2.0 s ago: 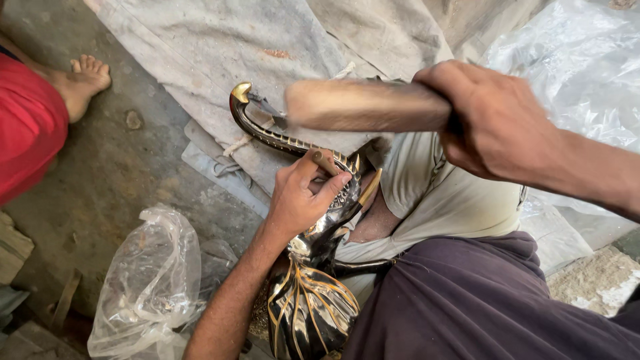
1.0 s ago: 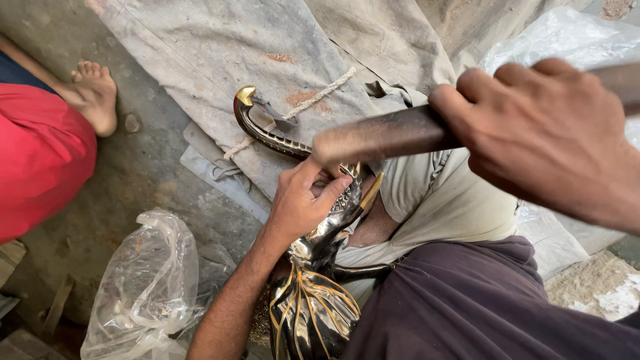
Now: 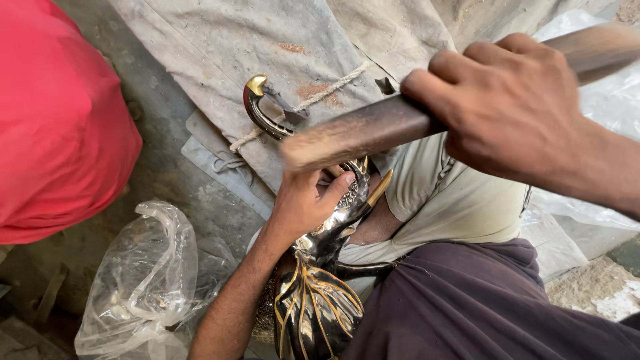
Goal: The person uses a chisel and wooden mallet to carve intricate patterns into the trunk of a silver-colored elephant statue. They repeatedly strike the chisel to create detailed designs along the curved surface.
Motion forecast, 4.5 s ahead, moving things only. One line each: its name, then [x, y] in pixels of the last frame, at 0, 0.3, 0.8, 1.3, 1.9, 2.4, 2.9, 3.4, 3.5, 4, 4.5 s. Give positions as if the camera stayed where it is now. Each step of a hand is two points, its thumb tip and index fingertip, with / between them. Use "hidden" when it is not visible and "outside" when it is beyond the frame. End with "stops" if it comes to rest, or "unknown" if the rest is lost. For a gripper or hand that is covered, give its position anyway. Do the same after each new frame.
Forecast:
wooden mallet stick: [465, 100] [452, 109] [474, 107] [492, 123] [477, 151] [472, 151] [481, 89] [455, 119] [457, 77] [450, 72] [455, 106]
small metal chisel: [314, 174] [329, 167] hidden hidden [186, 258] [329, 156] [342, 152] [340, 152] [339, 150] stops
left hand: [351, 176]/[340, 168] [350, 177]/[336, 168] [353, 174]/[347, 165] [338, 174]/[328, 162] [215, 257]/[192, 245] [334, 174]/[333, 140] [346, 172]/[334, 155] [347, 168]/[334, 153] [345, 167]/[331, 152] [344, 167]/[333, 149] [342, 161]/[336, 137]
right hand: [447, 97]/[422, 83] [467, 110]/[440, 89] [453, 111]/[440, 95] [449, 128]/[452, 111] [457, 173]/[471, 148] [456, 174]/[469, 148] [466, 135]/[488, 89] [464, 134]/[451, 99] [452, 134]/[454, 96] [466, 126]/[455, 94] [462, 156]/[485, 121]

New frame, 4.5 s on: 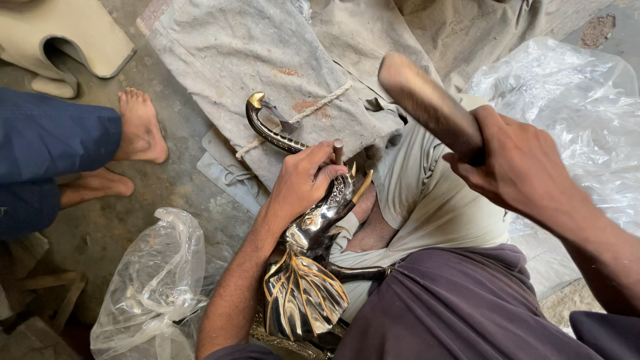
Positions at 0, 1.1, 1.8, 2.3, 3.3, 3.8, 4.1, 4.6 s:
wooden mallet stick: [445, 118] [445, 169] [460, 135] [436, 117] [432, 117] [438, 89] [447, 127] [444, 111]
left hand: [343, 168]/[337, 145] [330, 166]/[345, 147] [347, 167]/[337, 150] [342, 167]/[337, 143] [337, 165]/[339, 144] [343, 161]/[333, 145] [346, 167]/[341, 143] [346, 166]/[335, 152]
right hand: [454, 163]/[473, 131] [453, 196]/[464, 169] [466, 146]/[458, 98] [457, 141]/[446, 93] [464, 141]/[451, 108] [456, 132]/[450, 80] [463, 131]/[440, 99] [450, 123]/[439, 98]

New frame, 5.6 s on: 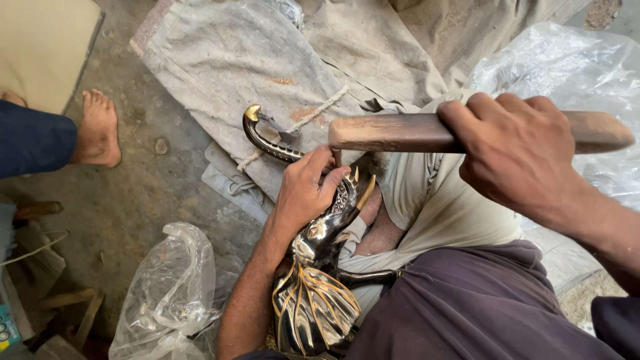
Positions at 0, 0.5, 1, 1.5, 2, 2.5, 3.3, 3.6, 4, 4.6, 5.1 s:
wooden mallet stick: [478, 133] [471, 127] [444, 78] [440, 69] [433, 89] [453, 127] [427, 110] [461, 91] [445, 122] [365, 120] [381, 123]
small metal chisel: [337, 159] [316, 153] [336, 159] [337, 158] [334, 162] [335, 161] [336, 162] [324, 159] [326, 160] stops
left hand: [347, 168]/[336, 153] [335, 155]/[326, 147] [346, 169]/[336, 149] [346, 168]/[336, 150] [343, 171]/[333, 151] [342, 172]/[334, 152] [343, 173]/[336, 155] [339, 168]/[324, 154] [334, 167]/[322, 151] [340, 170]/[330, 157] [339, 170]/[331, 158]
right hand: [468, 134]/[450, 106] [478, 135]/[455, 103] [451, 132]/[443, 86] [464, 125]/[449, 93] [452, 127]/[437, 99] [462, 142]/[446, 107] [464, 119]/[448, 100] [472, 100]/[459, 70] [446, 120]/[444, 86] [402, 141]/[410, 114] [431, 136]/[433, 124]

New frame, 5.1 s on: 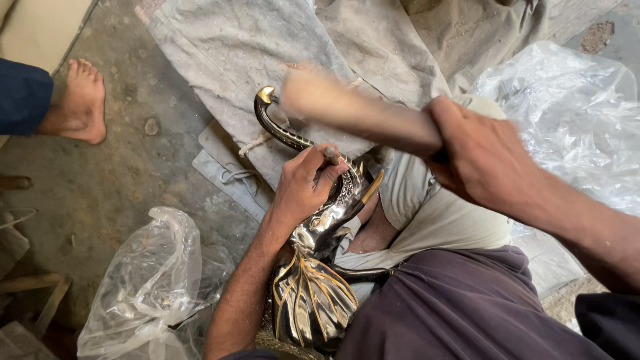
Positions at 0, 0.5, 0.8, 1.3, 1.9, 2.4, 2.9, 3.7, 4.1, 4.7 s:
wooden mallet stick: [390, 122] [423, 141] [422, 136] [471, 102] [441, 104] [421, 104] [408, 93] [460, 118] [457, 110] [439, 93]
small metal chisel: [333, 157] [324, 157] [318, 157] hidden hidden [326, 157] [327, 158] [328, 151] [329, 148] [331, 145]
left hand: [344, 165]/[336, 153] [344, 167]/[338, 158] [337, 157]/[331, 152] [346, 162]/[335, 146] [345, 161]/[339, 152] [343, 161]/[333, 147] [341, 159]/[333, 148] [339, 161]/[334, 147] [341, 156]/[334, 135] [347, 154]/[333, 138]
right hand: [438, 138]/[441, 127] [441, 144]/[442, 125] [451, 148]/[448, 112] [443, 107]/[433, 76] [442, 109]/[421, 75] [445, 106]/[426, 73] [445, 87]/[434, 71] [452, 122]/[442, 95] [474, 115]/[457, 78] [460, 91]/[446, 72]

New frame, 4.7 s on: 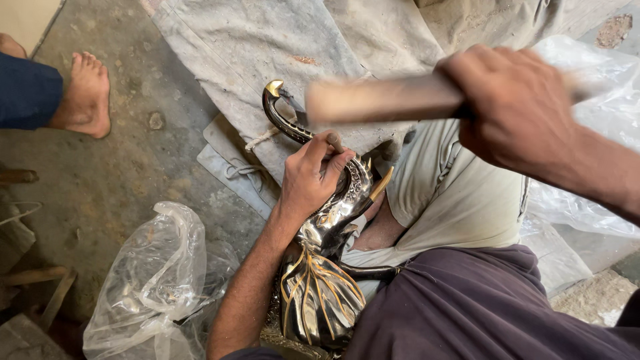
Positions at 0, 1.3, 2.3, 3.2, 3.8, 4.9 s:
wooden mallet stick: [445, 96] [457, 110] [455, 88] [467, 86] [408, 100] [426, 84]
small metal chisel: [336, 144] [338, 150] [315, 143] [326, 155] [324, 153] [326, 148]
left hand: [351, 154]/[337, 137] [348, 157]/[339, 142] [332, 148]/[320, 141] [341, 157]/[333, 146] [336, 153]/[327, 140] [339, 150]/[328, 140]
right hand: [466, 95]/[453, 75] [455, 112]/[454, 87] [475, 75]/[466, 58] [456, 78]/[439, 63] [438, 88]/[440, 76] [438, 107]/[452, 67]

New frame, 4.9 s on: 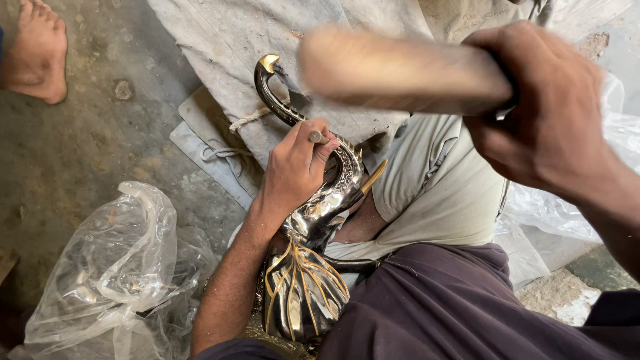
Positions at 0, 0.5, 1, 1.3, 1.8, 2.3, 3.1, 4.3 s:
wooden mallet stick: [435, 76] [464, 87] [431, 61] [452, 98] [458, 81] [415, 77] [343, 70] [397, 79]
small metal chisel: [321, 139] [322, 139] [323, 140] [319, 133] [306, 121] [311, 123] [293, 127] [305, 126]
left hand: [335, 142]/[324, 131] [335, 140]/[325, 119] [335, 143]/[325, 131] [330, 140]/[318, 123] [324, 126]/[307, 121] [328, 133]/[310, 119] [314, 132]/[303, 129] [319, 138]/[306, 119]
right hand: [445, 101]/[463, 60] [459, 92]/[456, 70] [461, 87]/[452, 66] [455, 88]/[455, 80] [494, 78]/[474, 56] unknown

